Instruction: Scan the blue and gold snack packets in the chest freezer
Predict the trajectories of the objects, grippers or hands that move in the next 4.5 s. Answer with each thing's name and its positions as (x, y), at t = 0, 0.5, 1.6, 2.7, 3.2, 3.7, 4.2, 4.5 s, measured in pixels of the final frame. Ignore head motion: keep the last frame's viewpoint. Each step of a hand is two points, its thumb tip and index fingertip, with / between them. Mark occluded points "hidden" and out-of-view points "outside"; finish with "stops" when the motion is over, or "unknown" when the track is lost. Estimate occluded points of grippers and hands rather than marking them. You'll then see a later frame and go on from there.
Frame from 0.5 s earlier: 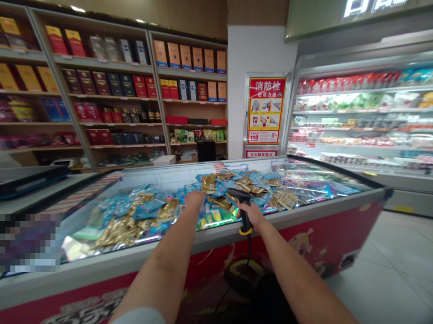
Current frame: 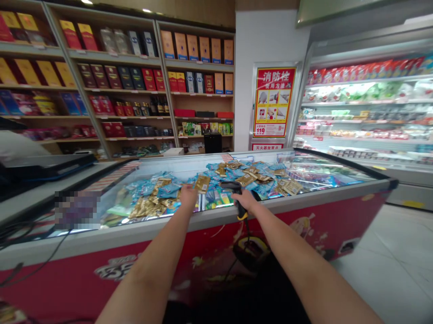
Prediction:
black and yellow barcode scanner: (237, 195) (225, 198) (223, 201) (222, 194) (225, 178) (224, 183) (224, 186) (225, 187)
gold snack packet: (209, 180) (199, 189) (196, 183) (178, 185) stops
right hand: (231, 196)/(232, 198) (220, 200)/(221, 201) (218, 204)/(220, 208) (216, 194)/(217, 197) (222, 177)/(224, 178) (221, 181)/(222, 185) (220, 184)/(221, 188) (221, 184)/(222, 188)

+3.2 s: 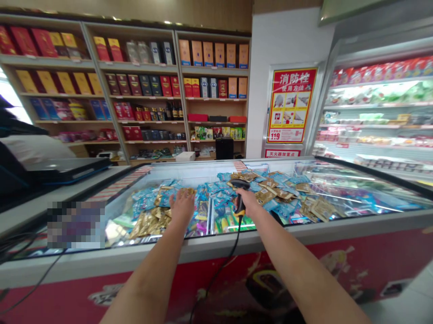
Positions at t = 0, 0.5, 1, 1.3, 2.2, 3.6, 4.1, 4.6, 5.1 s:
black and yellow barcode scanner: (240, 193) (239, 200) (239, 203) (240, 205) (239, 206) (236, 216) stops
blue snack packet: hidden hidden hidden (209, 192) (209, 192) (207, 201) (207, 200) (211, 205) (209, 203)
left hand: (192, 199)/(194, 195) (205, 198)/(203, 195) (217, 199)/(212, 195) (220, 206)/(215, 197) (221, 206)/(215, 196) (204, 204)/(199, 195) (203, 206)/(201, 202) (205, 208)/(205, 202) (202, 209)/(203, 204)
right hand: (236, 191)/(238, 194) (235, 196)/(236, 202) (234, 201)/(235, 205) (235, 201)/(236, 205) (233, 204)/(234, 208) (229, 215)/(231, 218) (229, 216)/(231, 219) stops

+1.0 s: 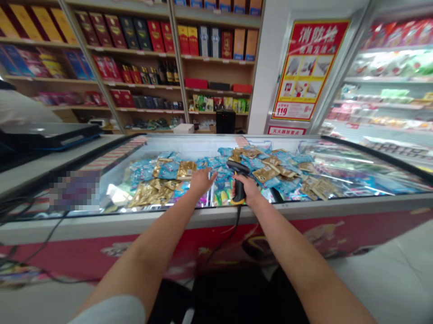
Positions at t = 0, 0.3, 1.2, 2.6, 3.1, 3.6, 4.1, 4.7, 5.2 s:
black and yellow barcode scanner: (239, 178) (240, 180) (239, 182) (235, 191) stops
blue snack packet: hidden (208, 166) (208, 166) (205, 175) (206, 174) (210, 178) stops
left hand: (216, 173)/(211, 169) (219, 180)/(214, 171) (220, 180)/(214, 170) (202, 177)/(197, 169) (202, 179)/(200, 175) (204, 181)/(204, 176) (200, 182)/(201, 177) stops
right hand: (234, 176)/(235, 180) (235, 177)/(236, 180) (233, 179)/(233, 183) (228, 189)/(230, 193) stops

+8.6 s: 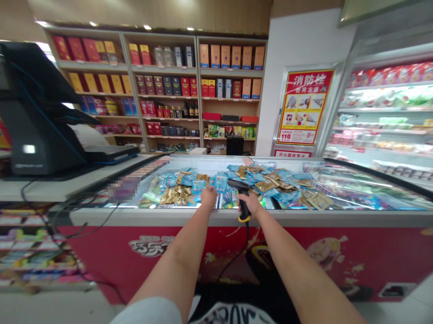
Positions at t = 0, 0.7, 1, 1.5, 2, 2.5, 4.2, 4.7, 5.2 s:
blue snack packet: (221, 184) (220, 183) (215, 183) (197, 185) (190, 184) (190, 184) (190, 184) (190, 184) hidden
blue snack packet: hidden hidden hidden hidden hidden (222, 186) hidden (221, 183) (208, 181)
left hand: (215, 190)/(215, 187) (215, 190)/(215, 187) (209, 189)/(208, 185) (202, 190)/(196, 183) unknown

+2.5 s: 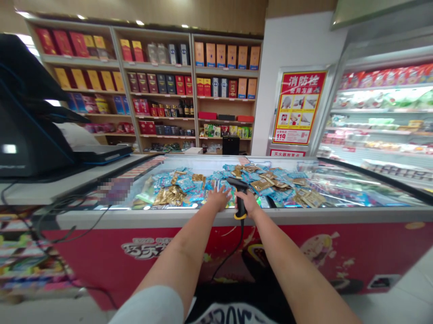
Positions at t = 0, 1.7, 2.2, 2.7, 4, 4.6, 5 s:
blue snack packet: (218, 186) hidden (217, 183) (204, 181) hidden hidden hidden

